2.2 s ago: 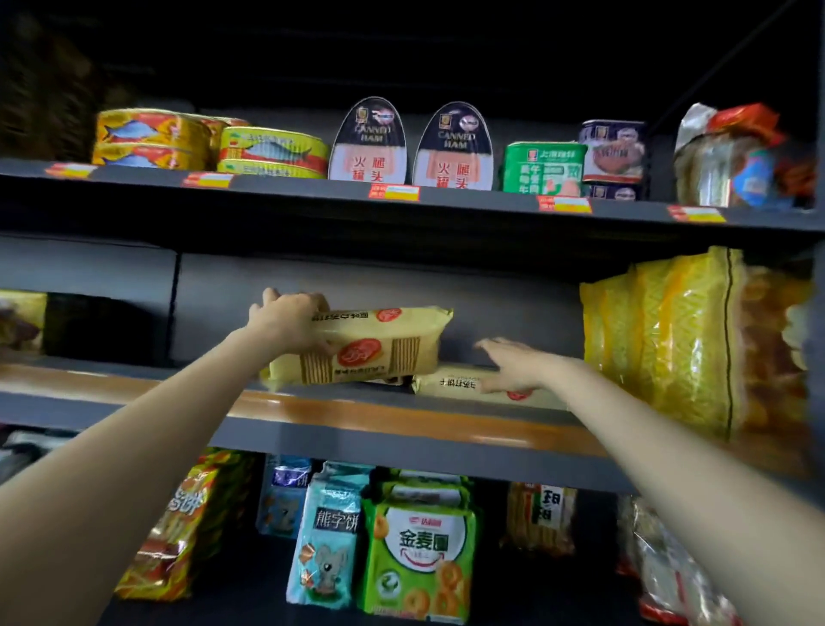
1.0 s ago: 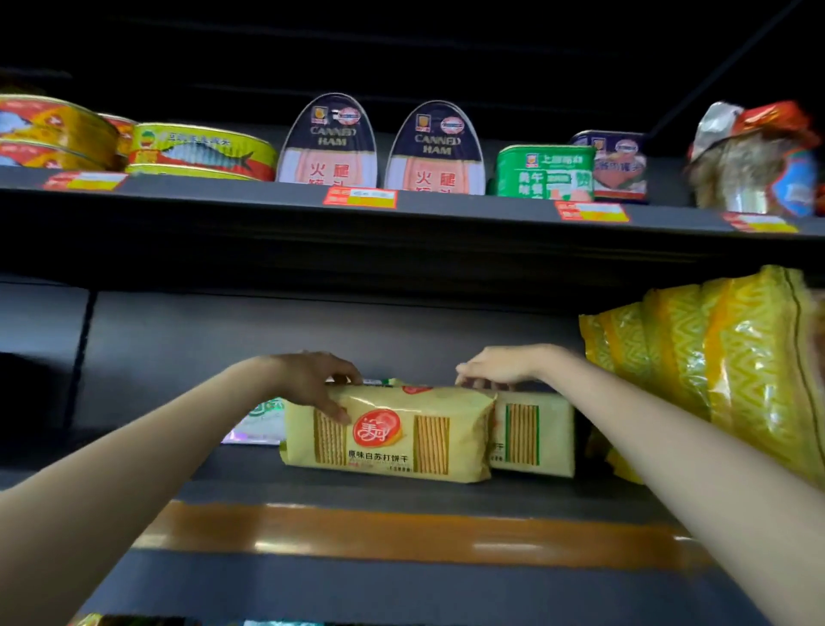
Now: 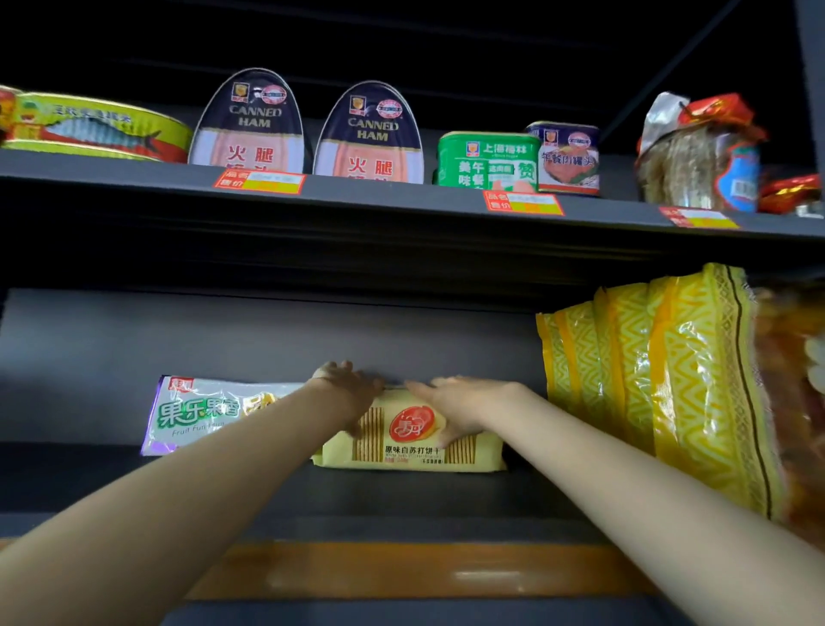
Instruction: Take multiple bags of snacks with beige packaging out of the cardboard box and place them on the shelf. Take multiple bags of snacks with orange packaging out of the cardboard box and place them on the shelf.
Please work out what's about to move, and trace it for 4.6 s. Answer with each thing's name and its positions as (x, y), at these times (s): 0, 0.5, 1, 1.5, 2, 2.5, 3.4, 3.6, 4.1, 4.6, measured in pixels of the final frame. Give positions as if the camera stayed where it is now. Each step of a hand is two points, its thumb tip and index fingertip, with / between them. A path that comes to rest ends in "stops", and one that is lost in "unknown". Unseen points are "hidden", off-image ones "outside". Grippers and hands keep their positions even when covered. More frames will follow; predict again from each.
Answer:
beige soda cracker pack: (410, 432) (407, 400) stops
left hand: (364, 432)/(389, 374) (338, 382)/(352, 350) outside unknown
right hand: (436, 444)/(403, 377) (425, 410)/(399, 363) outside unknown

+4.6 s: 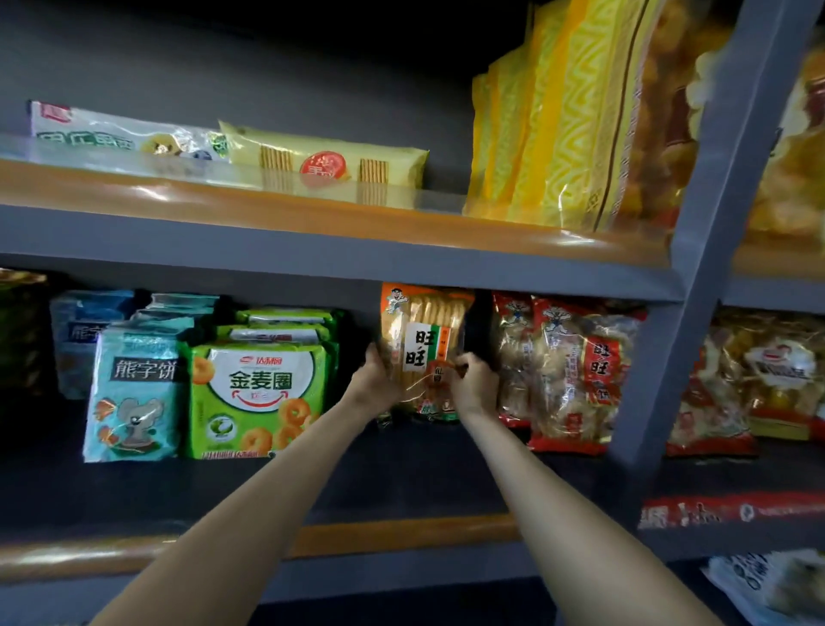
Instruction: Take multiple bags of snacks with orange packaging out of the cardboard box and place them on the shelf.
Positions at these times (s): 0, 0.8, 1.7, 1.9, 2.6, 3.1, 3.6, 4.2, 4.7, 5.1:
orange rice cracker bag: hidden hidden hidden hidden hidden outside (349, 427) (432, 360) (431, 340) (431, 340)
left hand: (416, 379)/(382, 345) (96, 546)/(108, 486) unknown
right hand: (445, 366)/(451, 363) (225, 474)/(204, 409) unknown

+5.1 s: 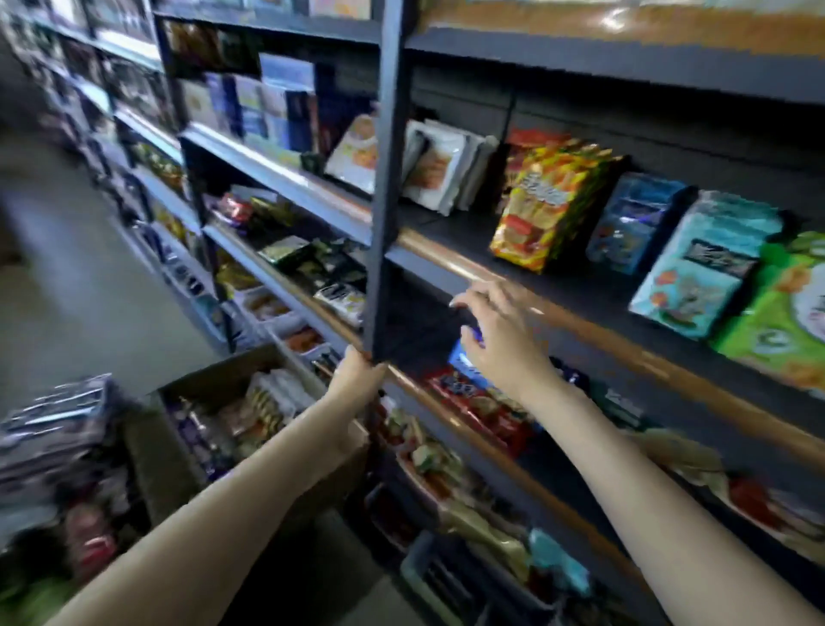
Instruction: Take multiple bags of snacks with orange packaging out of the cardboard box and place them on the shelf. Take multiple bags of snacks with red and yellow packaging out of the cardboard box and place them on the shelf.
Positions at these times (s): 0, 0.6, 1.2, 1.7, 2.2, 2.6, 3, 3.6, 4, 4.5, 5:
orange rice cracker bag: (193, 428) (193, 428) (207, 418) (274, 280) (815, 249) outside outside outside stops
left hand: (384, 367)/(372, 362) (78, 465)/(85, 454) (129, 442)/(136, 430) (235, 297)/(241, 291) (549, 262)/(571, 247) outside outside outside (304, 415)/(299, 410) (132, 430)/(134, 422) (177, 426)/(180, 418)
right hand: (465, 325)/(453, 305) (218, 436)/(234, 433) (213, 421)/(219, 418) (290, 297)/(290, 284) outside outside outside outside (368, 394)/(362, 381) (258, 420)/(267, 411) (252, 424)/(258, 408)

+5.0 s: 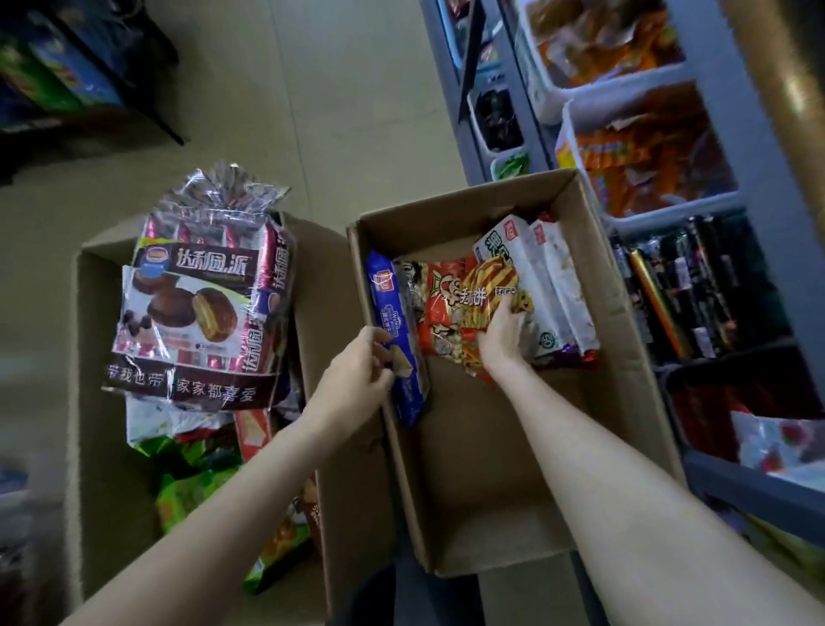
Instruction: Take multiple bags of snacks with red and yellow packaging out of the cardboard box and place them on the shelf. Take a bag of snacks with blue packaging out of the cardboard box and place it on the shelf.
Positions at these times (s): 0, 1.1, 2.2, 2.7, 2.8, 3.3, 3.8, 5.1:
blue wafer pack: (397, 336) (397, 336) (397, 336) (397, 336) (397, 336) (395, 329) (420, 328) hidden

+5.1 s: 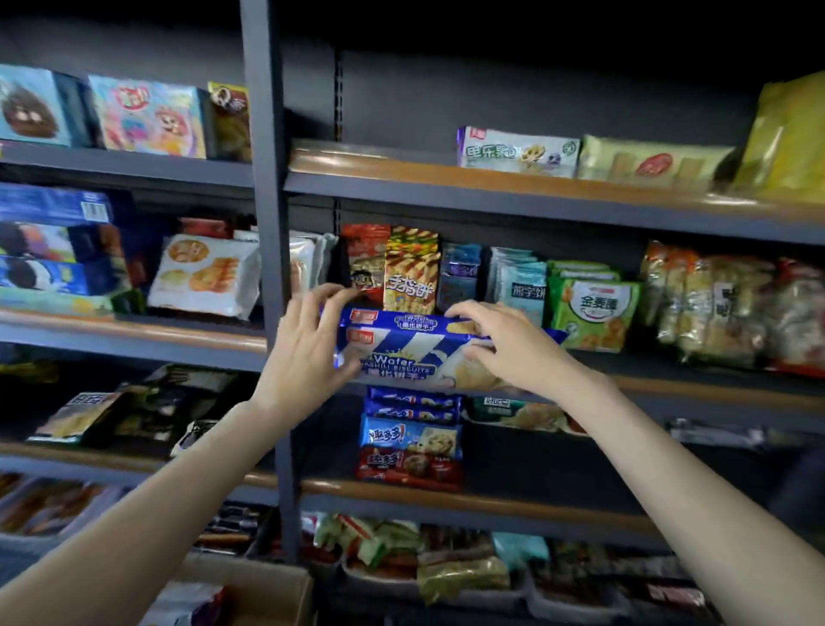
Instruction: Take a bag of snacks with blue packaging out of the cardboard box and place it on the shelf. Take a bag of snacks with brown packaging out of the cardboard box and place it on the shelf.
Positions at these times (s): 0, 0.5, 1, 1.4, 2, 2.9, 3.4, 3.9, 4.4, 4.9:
blue wafer pack: (419, 351) (522, 280) (561, 116) (470, 139) (407, 146) hidden hidden hidden hidden (632, 153)
brown chocolate pie bag: outside outside outside outside outside outside outside outside (174, 554) outside
left hand: (361, 345)/(348, 291) (452, 277)/(449, 239) (508, 93)/(503, 53) (423, 107)/(435, 87) (386, 151)/(403, 107) (214, 365)/(209, 352) outside outside outside outside
right hand: (460, 341)/(442, 307) (546, 274)/(530, 246) (605, 89)/(599, 61) (488, 112)/(482, 93) (422, 114)/(418, 106) (299, 313)/(284, 298) outside outside (221, 580)/(232, 497) outside

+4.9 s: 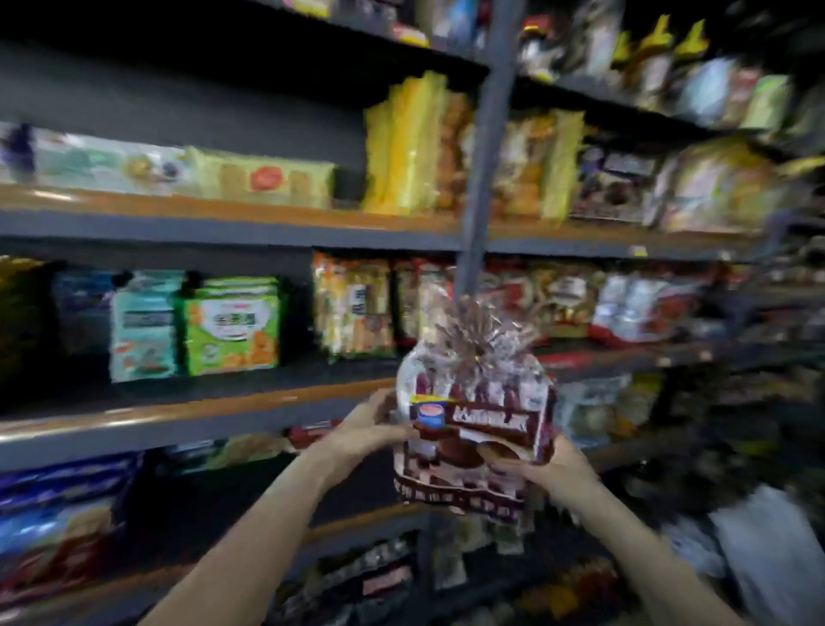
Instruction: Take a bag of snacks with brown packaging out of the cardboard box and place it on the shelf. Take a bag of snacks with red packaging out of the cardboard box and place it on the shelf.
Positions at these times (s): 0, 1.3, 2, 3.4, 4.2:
brown chocolate pie bag: (473, 426) (756, 296) (733, 305) hidden hidden
left hand: (417, 434)/(412, 400) (719, 316)/(717, 296) (692, 316)/(700, 289) outside unknown
right hand: (490, 453)/(522, 414) (769, 315)/(789, 305) (722, 329)/(729, 287) (462, 492)/(439, 487) outside

